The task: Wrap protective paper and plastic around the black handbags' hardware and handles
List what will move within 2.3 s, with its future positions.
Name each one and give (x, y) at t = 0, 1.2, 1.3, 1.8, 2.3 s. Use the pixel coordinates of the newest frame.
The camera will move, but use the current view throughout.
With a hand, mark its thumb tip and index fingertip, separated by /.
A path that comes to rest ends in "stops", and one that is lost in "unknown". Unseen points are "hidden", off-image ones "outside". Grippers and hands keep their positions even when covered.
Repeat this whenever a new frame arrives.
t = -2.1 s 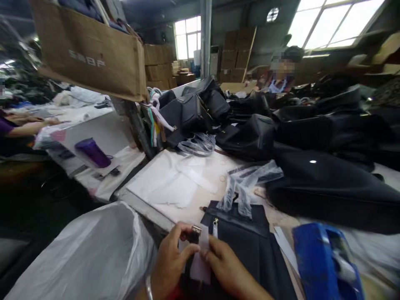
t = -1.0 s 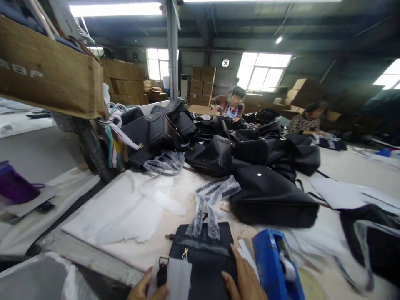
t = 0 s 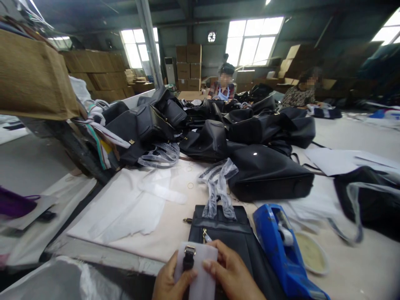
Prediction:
black handbag with gold hardware and plastic-wrapped handles: (226, 246) (231, 243) (232, 243) (232, 243) (234, 253)
white protective paper sheet: (200, 271) (196, 264) (195, 261) (194, 263) (191, 275)
right hand: (205, 264)/(203, 259) (202, 254)/(204, 255) (203, 254)/(203, 255) (201, 254)/(202, 254) (200, 251)/(204, 253)

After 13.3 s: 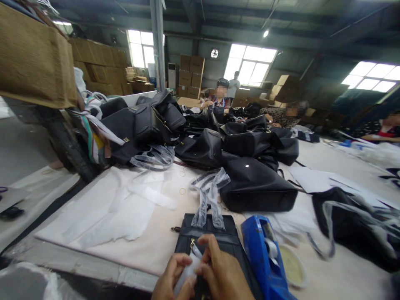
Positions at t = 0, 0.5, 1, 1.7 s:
white protective paper sheet: (189, 272) (183, 268) (185, 271) (185, 286)
right hand: (204, 270)/(198, 250) (195, 265)/(196, 259) (199, 257)/(192, 258) (189, 259)/(184, 246)

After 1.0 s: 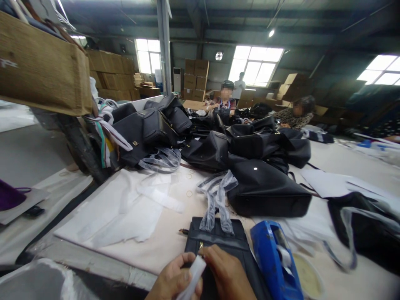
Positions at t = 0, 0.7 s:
black handbag with gold hardware and plastic-wrapped handles: (227, 250) (232, 262)
white protective paper sheet: (194, 275) (196, 291)
left hand: (191, 272)/(196, 261) (200, 278)/(190, 249)
right hand: (209, 262)/(202, 262) (198, 263)/(194, 249)

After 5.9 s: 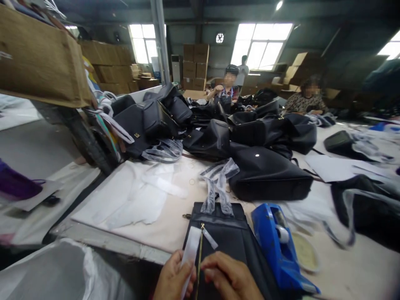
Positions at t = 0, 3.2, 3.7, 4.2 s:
white protective paper sheet: (189, 254) hidden (238, 253) (238, 253)
right hand: (205, 269)/(197, 275) (353, 216)/(349, 217) (398, 233)/(392, 234) (304, 250)/(295, 239)

